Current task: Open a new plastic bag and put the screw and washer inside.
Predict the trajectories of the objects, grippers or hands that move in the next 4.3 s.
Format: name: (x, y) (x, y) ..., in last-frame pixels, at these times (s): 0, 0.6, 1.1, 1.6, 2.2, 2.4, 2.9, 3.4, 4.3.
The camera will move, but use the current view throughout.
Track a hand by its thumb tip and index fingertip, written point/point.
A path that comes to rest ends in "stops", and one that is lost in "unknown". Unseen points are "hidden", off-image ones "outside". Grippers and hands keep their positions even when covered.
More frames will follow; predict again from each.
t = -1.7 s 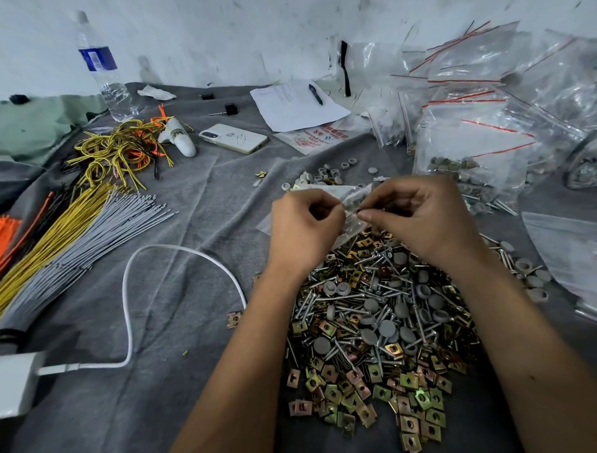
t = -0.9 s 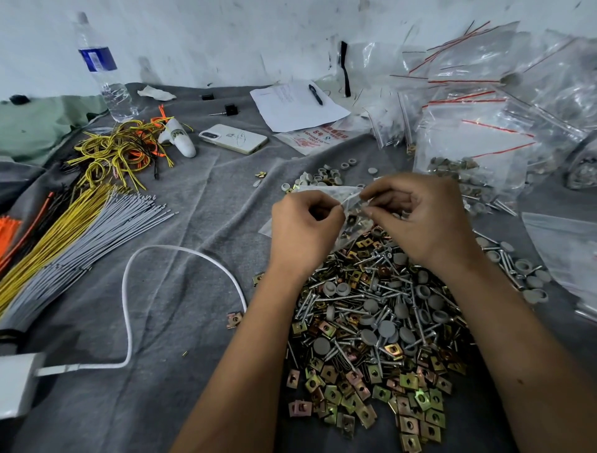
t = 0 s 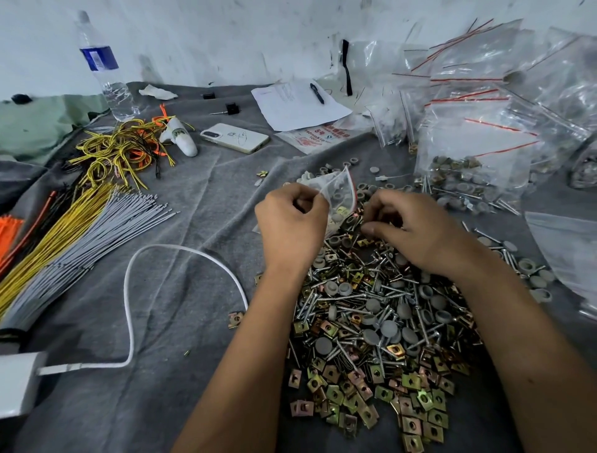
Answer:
clear zip bag with red seal, holding hardware: (332, 194) (332, 196) (328, 217) (336, 216) (340, 203) (334, 197) (322, 190) (341, 192) (309, 194)
square brass clip washer: hidden (363, 206) (361, 204) (373, 200) hidden hidden hidden hidden hidden
left hand: (317, 198)/(326, 203) (332, 209)/(341, 187) (350, 204)/(354, 201) (360, 211)/(349, 212) (325, 214)/(331, 210) (320, 207)/(340, 198) (354, 207)/(352, 223) (350, 207)/(350, 225) (354, 186)/(354, 214)
right hand: (361, 228)/(362, 224) (361, 202)/(360, 200) (360, 216)/(358, 196) (377, 199)/(371, 188) (360, 245)/(367, 233) (360, 234)/(362, 228) (364, 209)/(361, 205) (364, 210)/(362, 202) (377, 208)/(370, 197)

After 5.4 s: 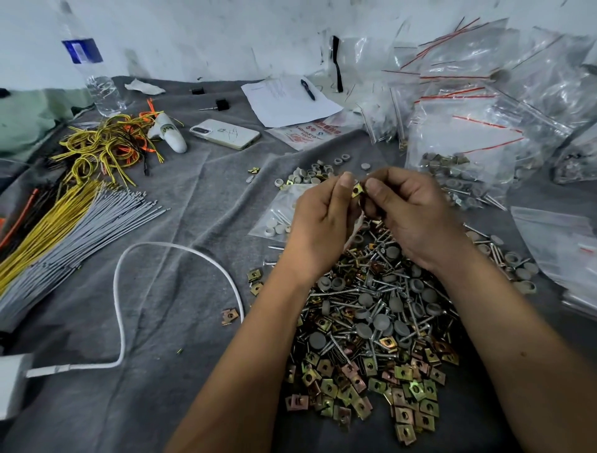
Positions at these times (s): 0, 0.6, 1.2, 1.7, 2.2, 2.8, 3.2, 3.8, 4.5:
clear zip bag with red seal, holding hardware: (287, 207) (281, 212) (340, 239) (338, 231) (331, 218) (340, 221) (349, 205) (340, 191) (304, 203)
left hand: (346, 175)/(350, 210) (349, 181)/(343, 215) (347, 190)/(337, 220) (354, 209)/(343, 203) (304, 175)/(318, 192) (347, 193)/(339, 196) (374, 228)/(340, 207) (332, 204)/(337, 207) (382, 228)/(375, 220)
right hand: (364, 183)/(359, 193) (361, 187)/(350, 202) (354, 189)/(346, 205) (359, 186)/(351, 206) (374, 191)/(367, 197) (364, 182)/(363, 179) (369, 185)/(381, 173) (347, 215)/(355, 206) (394, 241)/(381, 234)

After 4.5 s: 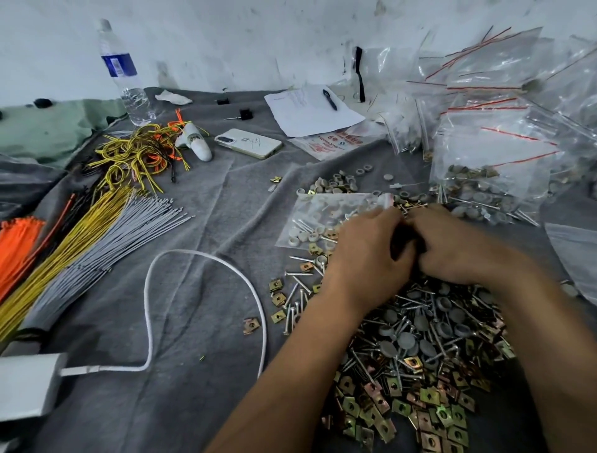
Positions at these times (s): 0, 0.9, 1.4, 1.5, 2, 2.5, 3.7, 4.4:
clear zip bag with red seal, holding hardware: (326, 215) (328, 204) (371, 203) (380, 205) (377, 188) (394, 239) (382, 254) (380, 262)
left hand: (406, 242)/(399, 234) (365, 223)/(359, 234) (369, 214)/(366, 223) (372, 215)/(367, 224) (371, 186)/(360, 171) (359, 200)/(362, 203) (377, 212)/(371, 206) (366, 218)/(364, 219)
right hand: (418, 255)/(404, 247) (385, 221)/(382, 209) (408, 201)/(402, 169) (392, 213)/(393, 163) (434, 131)/(438, 119) (422, 171)/(417, 173) (382, 212)/(381, 204) (377, 215)/(378, 210)

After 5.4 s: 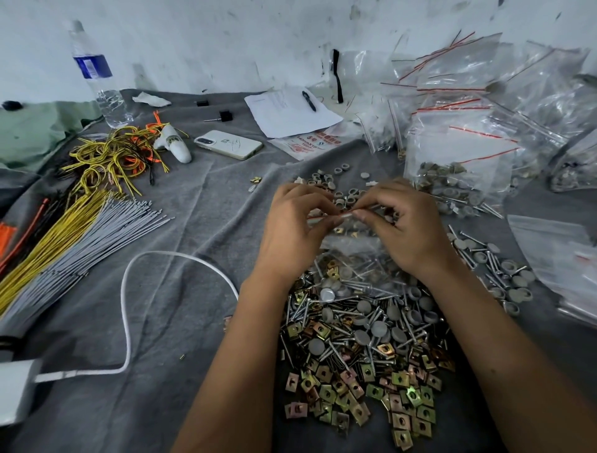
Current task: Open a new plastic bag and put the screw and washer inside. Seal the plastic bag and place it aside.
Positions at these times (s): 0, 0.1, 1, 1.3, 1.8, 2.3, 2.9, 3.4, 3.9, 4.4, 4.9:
clear zip bag with red seal, holding hardware: (354, 257) (357, 256) (360, 251) (363, 248) (462, 130) (463, 150) (451, 154) stops
clear zip bag with red seal: hidden hidden hidden hidden hidden hidden (596, 198) (461, 206) (396, 185) (321, 176) (304, 192)
bunch of empty clear zip bags: hidden hidden hidden hidden hidden outside outside (565, 139) (468, 181) (450, 201) (468, 218)
left hand: (338, 217)/(335, 215) (333, 215)/(331, 215) (323, 208)/(319, 209) (319, 211)/(318, 216) (408, 65)/(394, 52) (505, 186)/(485, 155) (584, 156)/(596, 188) (443, 179)/(419, 178) (377, 191)/(385, 195) (294, 171)/(305, 193) (307, 189)/(315, 203)
right hand: (356, 214)/(353, 207) (360, 211)/(358, 204) (372, 199)/(371, 196) (380, 193)/(380, 183) (501, 70)/(498, 76) outside outside (576, 138)/(557, 132) (490, 163)/(465, 169) (461, 166)/(510, 161) (321, 192)/(319, 198)

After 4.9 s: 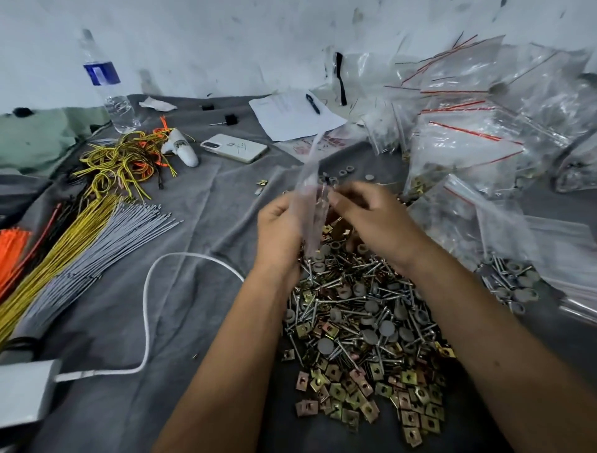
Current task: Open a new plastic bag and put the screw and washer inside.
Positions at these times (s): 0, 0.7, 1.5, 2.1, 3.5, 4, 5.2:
clear zip bag with red seal: (311, 196) (341, 213) (359, 207) (351, 222) (350, 191) (323, 201) (330, 211)
left hand: (314, 193)/(322, 207) (297, 177)/(305, 200) (352, 224)/(362, 228) (340, 211)/(344, 216) (338, 212)/(332, 211) (301, 202)/(300, 205) (343, 223)/(347, 225)
right hand: (328, 196)/(326, 202) (360, 192)/(369, 200) (354, 212)/(352, 214) (350, 219)/(344, 221) (355, 223)/(360, 211) (364, 232)/(376, 226) (351, 216)/(355, 204)

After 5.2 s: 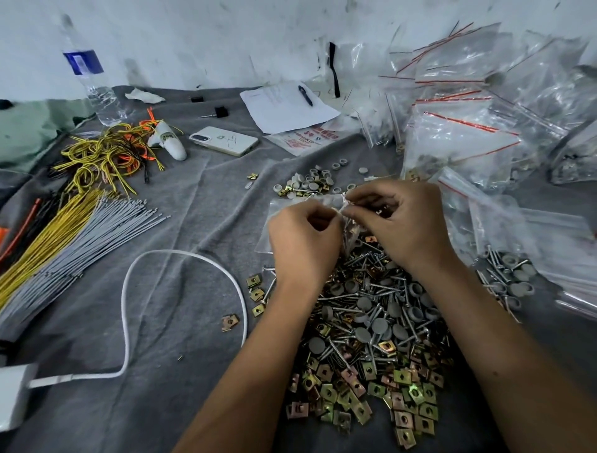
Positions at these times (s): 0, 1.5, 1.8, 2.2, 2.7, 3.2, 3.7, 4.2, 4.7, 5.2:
clear zip bag with red seal: (322, 204) (329, 219) (332, 223) (330, 221) (331, 222) (332, 220) (338, 224) (339, 219) (336, 219) (335, 220)
silver screw: hidden hidden hidden hidden hidden (341, 233) (336, 217) hidden hidden hidden
left hand: (336, 216)/(340, 218) (309, 206)/(317, 206) (312, 210)/(320, 211) (310, 212)/(317, 215) (312, 211)/(318, 213) (313, 211)/(321, 213) (322, 209)/(329, 211) (322, 208)/(328, 209) (320, 208)/(328, 209) (317, 208)/(325, 208)
right hand: (343, 209)/(348, 196) (356, 218)/(363, 215) (357, 249)/(367, 246) (352, 250)/(359, 248) (345, 255)/(353, 250) (351, 230)/(354, 232) (341, 220)/(339, 208) (357, 190)/(355, 179) (342, 219)/(341, 208) (351, 228)/(355, 222)

